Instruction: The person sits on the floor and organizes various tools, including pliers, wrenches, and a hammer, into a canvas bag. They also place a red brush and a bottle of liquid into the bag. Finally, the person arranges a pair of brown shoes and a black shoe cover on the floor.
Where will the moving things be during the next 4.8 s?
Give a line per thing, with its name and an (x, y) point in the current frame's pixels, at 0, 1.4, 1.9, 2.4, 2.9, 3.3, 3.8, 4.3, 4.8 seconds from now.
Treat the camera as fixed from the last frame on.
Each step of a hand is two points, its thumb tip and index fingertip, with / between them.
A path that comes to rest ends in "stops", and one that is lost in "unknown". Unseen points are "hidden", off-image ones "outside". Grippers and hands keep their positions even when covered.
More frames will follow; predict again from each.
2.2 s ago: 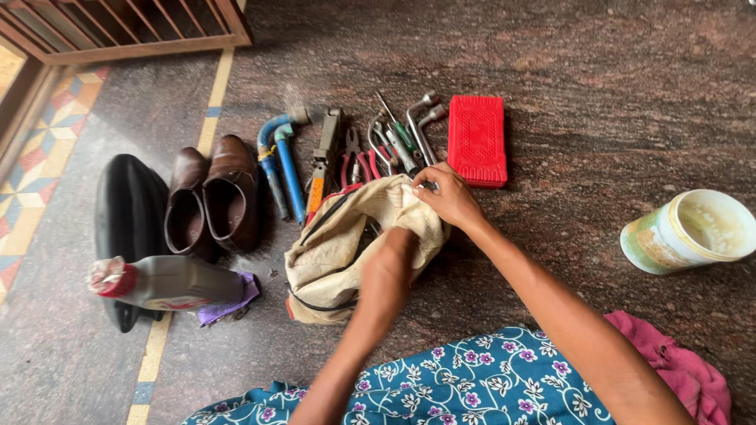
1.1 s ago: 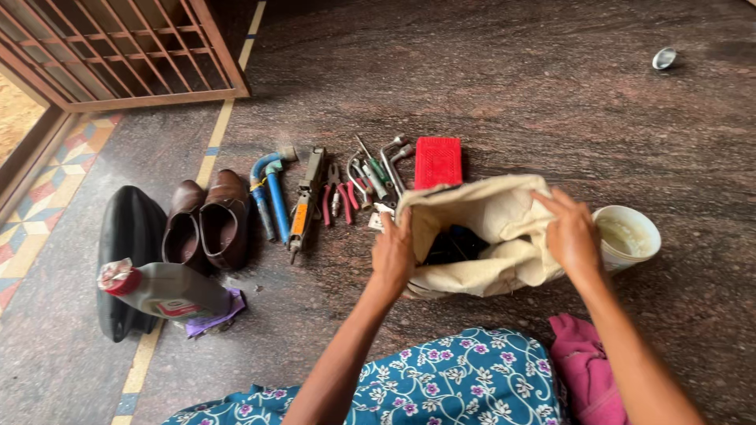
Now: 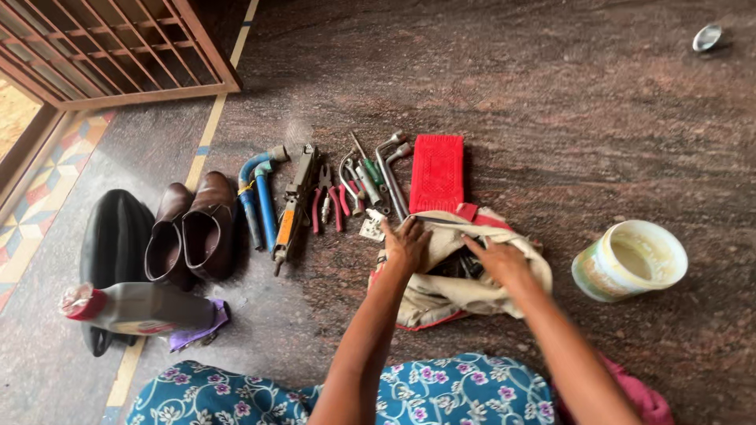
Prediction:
cream canvas bag with red trim: (458, 269) (456, 267) (456, 267) (456, 267) (456, 267) (456, 267) (471, 273) (446, 263) (436, 261)
white plastic switch plate: (372, 229) (361, 225) (450, 257) stops
spark plug: (326, 208) (326, 208) (326, 208) (329, 199) (334, 213) (375, 191) hidden hidden hidden
small white plastic strip: (376, 215) hidden hidden hidden hidden (453, 200) hidden hidden hidden
left hand: (422, 248)/(429, 229) (344, 252)/(340, 235) (330, 225)/(333, 215) (338, 216)/(337, 209) (337, 224)/(340, 221) (377, 212)/(377, 201) (460, 264)/(460, 259) (411, 252)/(415, 246) (339, 238)/(340, 233)
right hand: (501, 259)/(463, 238) (369, 243)/(363, 216) (463, 275)/(454, 247) (388, 211)/(400, 203) (393, 204)/(402, 209) (475, 209)/(472, 220) (515, 264)/(516, 264) (421, 217)/(418, 212) (363, 222)/(352, 215)

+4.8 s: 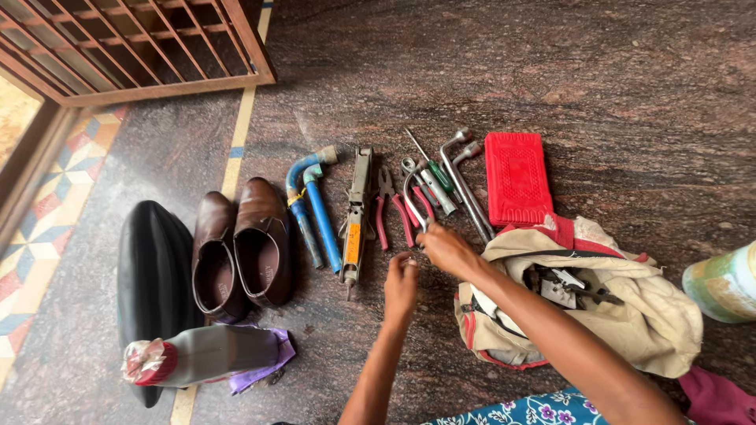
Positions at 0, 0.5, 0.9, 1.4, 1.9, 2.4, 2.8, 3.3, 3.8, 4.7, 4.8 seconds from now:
curved metal socket wrench: (409, 201) (398, 237) (391, 230) (444, 231) (620, 261) (542, 294) hidden hidden hidden hidden hidden
silver tube socket: (438, 191) (438, 191) (444, 207) hidden hidden hidden hidden hidden hidden hidden hidden
green and yellow screwdrivers: (436, 171) (436, 171) (436, 171) (436, 171) (436, 171) (436, 171) (436, 171) (436, 171) (436, 191) (453, 214) (455, 225)
left hand: (411, 264)/(408, 256) (418, 265)/(420, 261) (410, 258)/(411, 254) (444, 268)/(448, 262) (544, 300)/(529, 286) (484, 287)/(494, 256) (490, 301)/(499, 260) (456, 269)/(448, 249) (442, 270)/(435, 257) stops
right hand: (436, 243)/(418, 234) (426, 246)/(424, 245) (447, 220)/(452, 208) (591, 290)/(568, 273) (584, 270)/(575, 268) (583, 312)/(574, 309) (560, 286)/(558, 284) (455, 192)/(446, 184) (452, 204)/(448, 196) (444, 220)/(456, 208) (444, 227)/(460, 210)

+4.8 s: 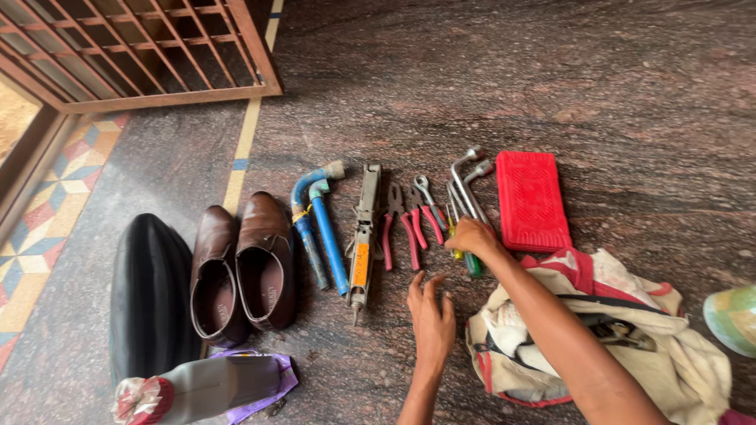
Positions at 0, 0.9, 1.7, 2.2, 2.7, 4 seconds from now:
cream canvas bag with red trim: (594, 335) (581, 338) (593, 330) (617, 331) (588, 349) (571, 349)
green and yellow screwdrivers: (464, 244) (562, 265) (625, 357) stops
left hand: (449, 295)/(440, 279) (541, 326)/(537, 315) (492, 315)/(501, 270) (499, 285)/(512, 245) (504, 305)/(507, 285) (493, 308)/(505, 295)
right hand: (451, 244)/(467, 227) (545, 277)/(535, 262) (632, 318)/(608, 306) (694, 307)/(652, 266) (650, 300)/(616, 266) (601, 291)/(586, 277)

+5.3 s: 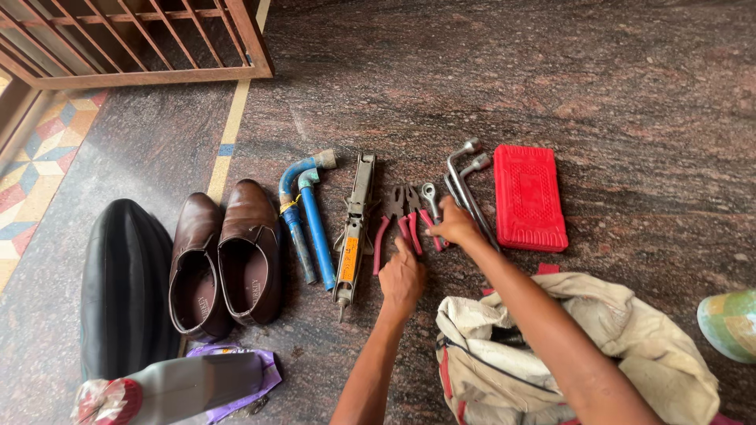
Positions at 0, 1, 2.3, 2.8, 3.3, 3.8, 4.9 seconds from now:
large red-handled pliers: (396, 227) (518, 278) hidden hidden hidden hidden hidden
small red-handled pliers: (418, 218) (418, 218) (418, 218) (418, 218) (418, 218) (418, 218) (421, 263)
dark hex key: (451, 189) (451, 189) (451, 189) (451, 189) (451, 189) (454, 188) (437, 212)
left hand: (414, 262)/(400, 249) (498, 312)/(481, 320) (564, 410)/(536, 398) (508, 354)/(518, 310) (433, 282)/(431, 274) (412, 266)/(409, 261) (409, 293)/(400, 293)
right hand: (429, 231)/(442, 208) (570, 325)/(548, 318) (550, 384)/(526, 357) (565, 330)/(543, 299) (472, 226)/(458, 215) (458, 210)/(459, 200) (439, 237)/(447, 225)

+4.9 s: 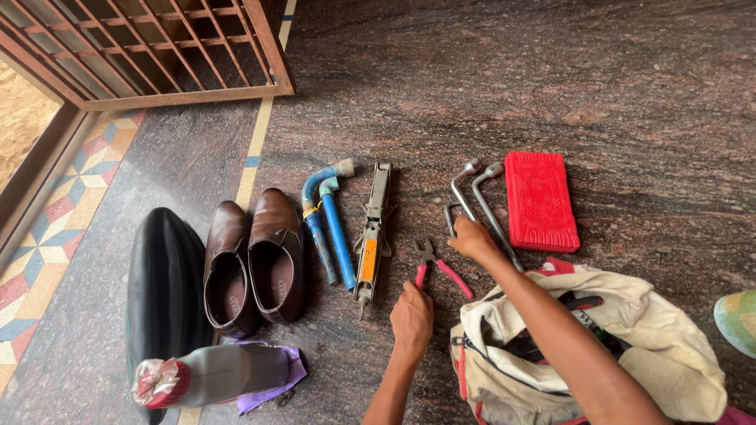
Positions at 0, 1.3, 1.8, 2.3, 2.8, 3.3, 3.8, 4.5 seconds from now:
cream canvas bag with red trim: (585, 345) (567, 353) (562, 343) (565, 343) (566, 350) (561, 353) (541, 343) (558, 353)
small red-handled pliers: (435, 264) (639, 398) stops
shiny L-shaped lug wrench: (464, 204) (464, 204) (464, 204) (453, 212) (463, 211) (512, 178) (513, 285) (516, 303)
left hand: (423, 294)/(414, 294) (499, 338)/(483, 302) (490, 349)/(488, 295) (475, 346)/(482, 293) (479, 340)/(482, 297) (480, 343)/(506, 319) (460, 346)/(464, 295) (468, 333)/(477, 297)
right hand: (452, 241)/(459, 229) (558, 326)/(544, 314) (553, 330)/(536, 312) (470, 248)/(476, 225) (467, 235)/(463, 225) (513, 247)/(516, 237) (551, 339)/(545, 329) (581, 333)/(555, 330)

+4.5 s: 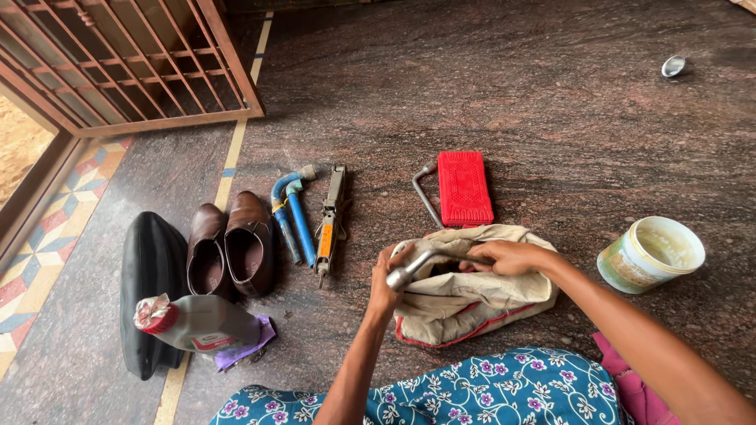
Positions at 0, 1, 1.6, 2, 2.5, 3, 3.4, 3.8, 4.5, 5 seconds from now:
cream canvas bag with red trim: (475, 287) (470, 282) (429, 275) (430, 285) (412, 284) (430, 280) (427, 289) stops
shiny L-shaped lug wrench: (443, 253) hidden hidden (404, 280) stops
dull grey L-shaped lug wrench: (425, 198) (425, 198) (425, 198) (425, 198) (427, 199) (392, 143) (397, 237) (411, 264) (412, 255) (405, 264)
left hand: (405, 274)/(411, 246) (419, 284)/(404, 248) (356, 268)/(365, 240) (371, 285)/(360, 245) (366, 284)/(364, 237) (372, 274)/(364, 238) (367, 287)/(362, 243) (359, 285)/(356, 241) (354, 283)/(352, 245) (358, 286)/(349, 250)
right hand: (491, 271)/(474, 272) (511, 272)/(508, 232) (484, 247)/(480, 226) (466, 223)/(465, 220) (438, 215)/(442, 210) (409, 177)/(416, 174) (421, 254)/(415, 252) (442, 292)/(442, 290) (433, 280)/(434, 268) (438, 272)/(438, 267)

